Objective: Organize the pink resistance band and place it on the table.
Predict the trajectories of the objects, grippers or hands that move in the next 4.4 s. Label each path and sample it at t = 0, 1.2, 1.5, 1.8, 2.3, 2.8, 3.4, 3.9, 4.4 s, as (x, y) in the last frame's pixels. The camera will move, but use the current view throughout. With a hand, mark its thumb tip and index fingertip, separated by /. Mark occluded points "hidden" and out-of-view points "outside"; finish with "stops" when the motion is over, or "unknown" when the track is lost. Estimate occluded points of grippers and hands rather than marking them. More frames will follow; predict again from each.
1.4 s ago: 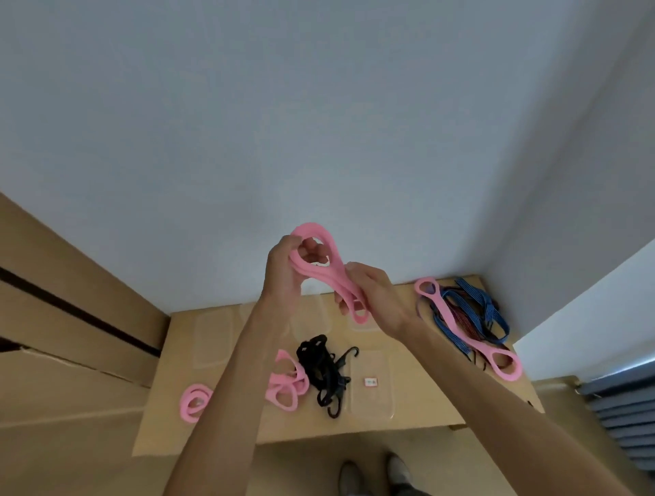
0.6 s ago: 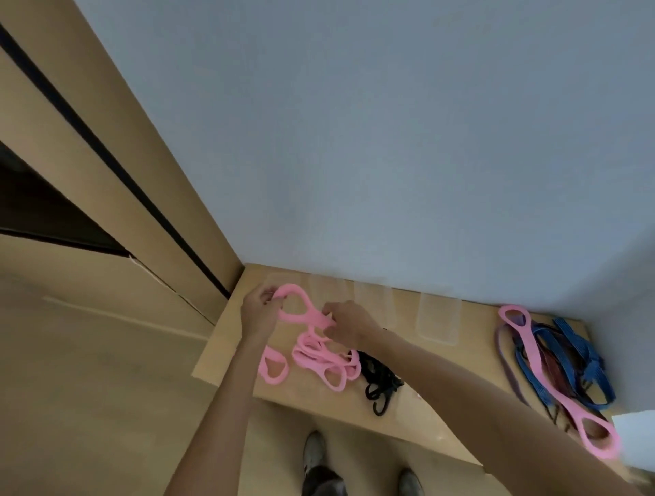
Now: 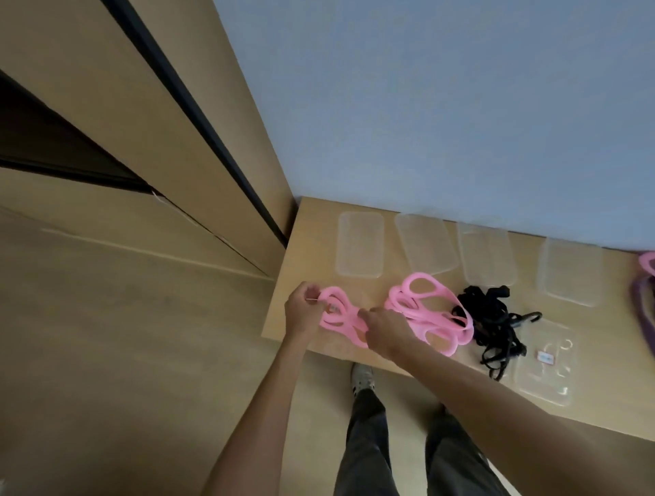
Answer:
pink figure-eight resistance band: (648, 263) (648, 263) (648, 263) outside outside outside outside outside outside
left hand: (324, 304)/(322, 293) outside outside outside outside outside outside outside outside
right hand: (369, 327)/(366, 320) outside outside outside outside outside outside outside outside

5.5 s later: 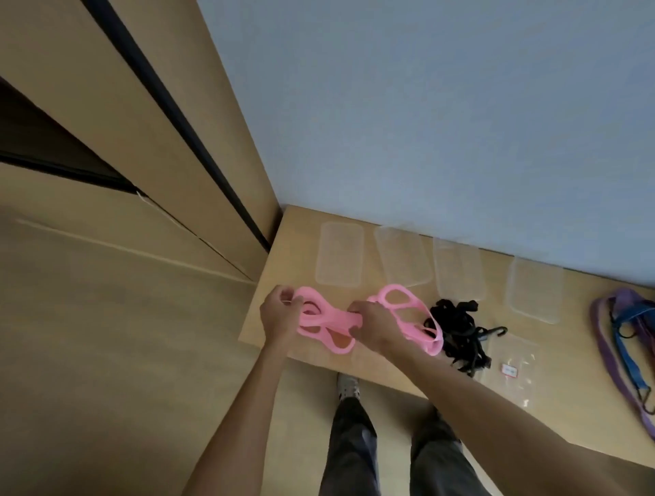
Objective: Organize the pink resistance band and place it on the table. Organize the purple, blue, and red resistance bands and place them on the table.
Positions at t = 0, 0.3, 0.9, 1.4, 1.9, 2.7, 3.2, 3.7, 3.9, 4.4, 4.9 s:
pink figure-eight resistance band: (329, 316) (326, 318) (313, 311) stops
purple elastic strap with hooks: (611, 358) (611, 358) (611, 358) (611, 358) (625, 400) outside outside outside outside outside outside
left hand: (300, 300)/(298, 295) (295, 305)/(293, 297) (414, 246)/(418, 233) (601, 292)/(602, 276) outside outside outside outside outside outside outside
right hand: (355, 330)/(349, 316) (344, 324)/(344, 305) (506, 288)/(511, 269) outside outside outside outside outside outside outside outside

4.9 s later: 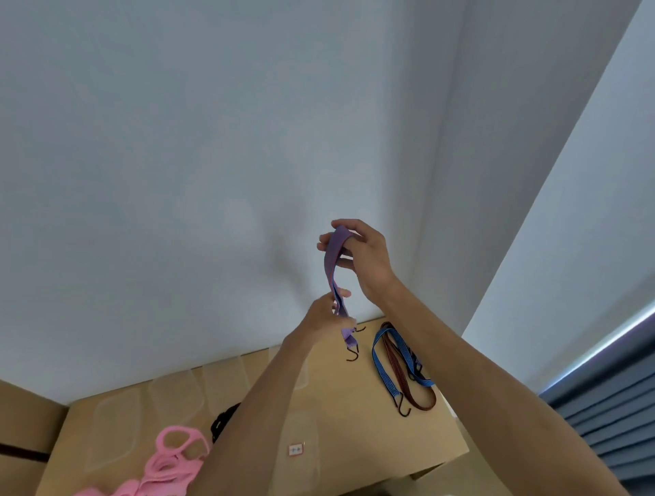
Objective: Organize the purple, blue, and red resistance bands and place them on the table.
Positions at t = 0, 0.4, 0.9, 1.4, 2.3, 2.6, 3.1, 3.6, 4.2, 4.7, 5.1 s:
purple elastic strap with hooks: (334, 271) (339, 271) (358, 289) (336, 288) (305, 371) (306, 404) (304, 429) (306, 433) (342, 433) stops
blue striped elastic strap with hooks: (397, 363) (397, 363) (397, 363) (397, 363) (397, 363) (397, 363) (397, 363) (397, 363) (397, 363) (397, 363) (397, 345)
left hand: (352, 322)/(350, 301) (327, 303)/(330, 299) (311, 294)/(321, 286) (346, 250)/(351, 237) (270, 345)/(269, 336) (274, 402)/(276, 391) (277, 422)/(283, 416) (281, 424)/(282, 421) (319, 380)/(318, 383) (379, 365)/(379, 366) (370, 349)/(369, 344)
right hand: (345, 246)/(334, 229) (398, 274)/(390, 256) (428, 302)/(420, 297) (323, 298)/(327, 280) (299, 384)/(306, 379) (310, 420)/(317, 410) (315, 431)/(314, 422) (316, 437)/(312, 419) (369, 388)/(367, 378) (406, 377)/(407, 373) (403, 345)/(400, 336)

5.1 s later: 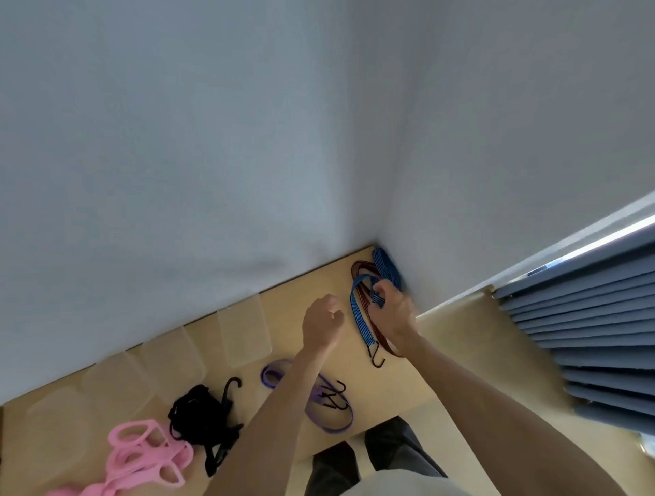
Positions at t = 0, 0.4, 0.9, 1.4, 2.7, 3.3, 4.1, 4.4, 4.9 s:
blue striped elastic strap with hooks: (370, 298) (335, 276) (300, 265) (279, 273) (257, 362) (279, 406) (287, 405) stops
left hand: (338, 312)/(336, 303) (356, 299)/(349, 266) (264, 284)/(267, 280) (253, 259)/(261, 243) (221, 361)/(217, 355) (238, 398)/(237, 409) (269, 346)/(276, 344) (322, 327)/(324, 316) (353, 329)/(364, 305)
right hand: (377, 305)/(373, 292) (317, 243)/(304, 230) (361, 251)/(354, 245) (258, 285)/(254, 256) (266, 404)/(259, 374) (285, 408)/(279, 382) (344, 362)/(344, 349) (383, 349)/(384, 334) (375, 314)/(374, 306)

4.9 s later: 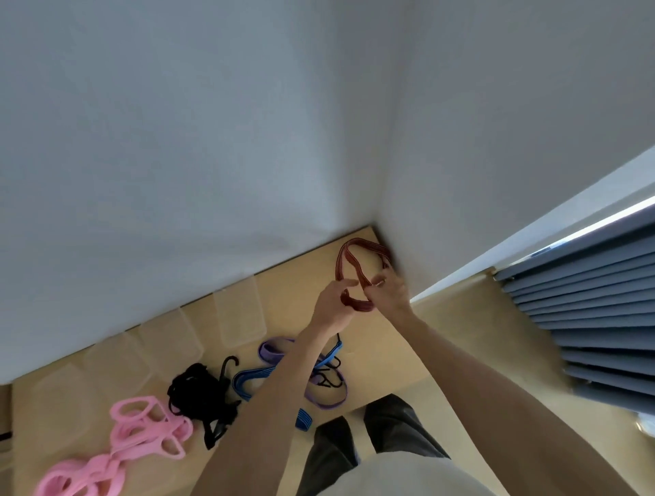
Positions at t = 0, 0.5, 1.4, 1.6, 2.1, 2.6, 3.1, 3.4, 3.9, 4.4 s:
red striped elastic strap with hooks: (359, 272) (331, 211) (280, 230) (264, 257) (255, 280) (239, 347) (219, 426) (197, 385) (240, 395) (274, 370)
left hand: (348, 309)/(360, 285) (309, 204)/(315, 201) (246, 222)/(255, 176) (269, 289)/(255, 243) (259, 348)/(254, 351) (204, 374)/(208, 351) (137, 417)/(126, 401) (88, 409)/(88, 387) (191, 423)/(212, 408) (230, 385)/(241, 372)
right hand: (370, 293)/(369, 286) (357, 216)/(331, 207) (260, 185)/(252, 217) (231, 220)/(249, 249) (233, 262)/(241, 286) (354, 333)/(357, 327) outside/(204, 473) (217, 445)/(217, 421) (266, 416)/(254, 403) (283, 381)/(290, 364)

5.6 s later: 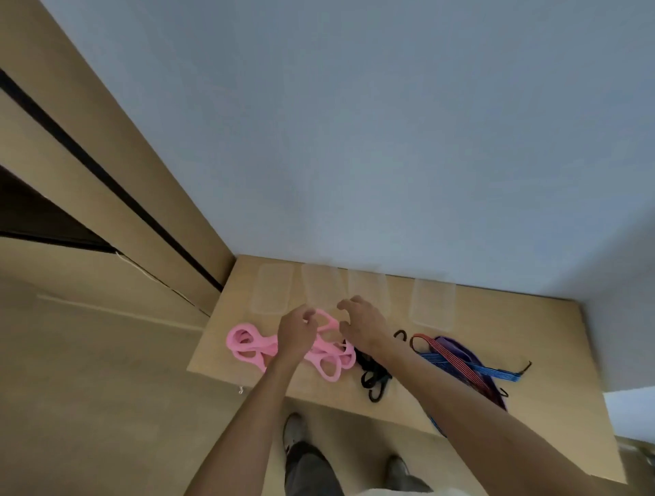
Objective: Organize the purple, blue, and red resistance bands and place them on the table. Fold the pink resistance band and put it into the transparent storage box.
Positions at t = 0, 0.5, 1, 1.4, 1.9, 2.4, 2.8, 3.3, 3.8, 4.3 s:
pink figure-eight resistance band: (254, 342) (259, 341) (250, 341) (245, 337) (251, 335) (241, 312) (233, 258) (249, 237) (255, 220) (259, 221)
left hand: (308, 319)/(314, 312) (231, 329)/(234, 326) (232, 336)/(231, 333) (220, 328)/(224, 326) (224, 326)/(218, 324) (233, 290)/(231, 294) (216, 237)/(222, 238) (228, 228)/(227, 221) (224, 208)/(220, 199) (215, 229)/(216, 221)
right hand: (345, 321)/(338, 305) (276, 335)/(275, 322) (250, 339)/(253, 330) (243, 336)/(246, 329) (251, 339)/(255, 329) (238, 292)/(231, 302) (217, 238)/(224, 239) (238, 212)/(232, 233) (269, 201)/(263, 213) (278, 193)/(268, 200)

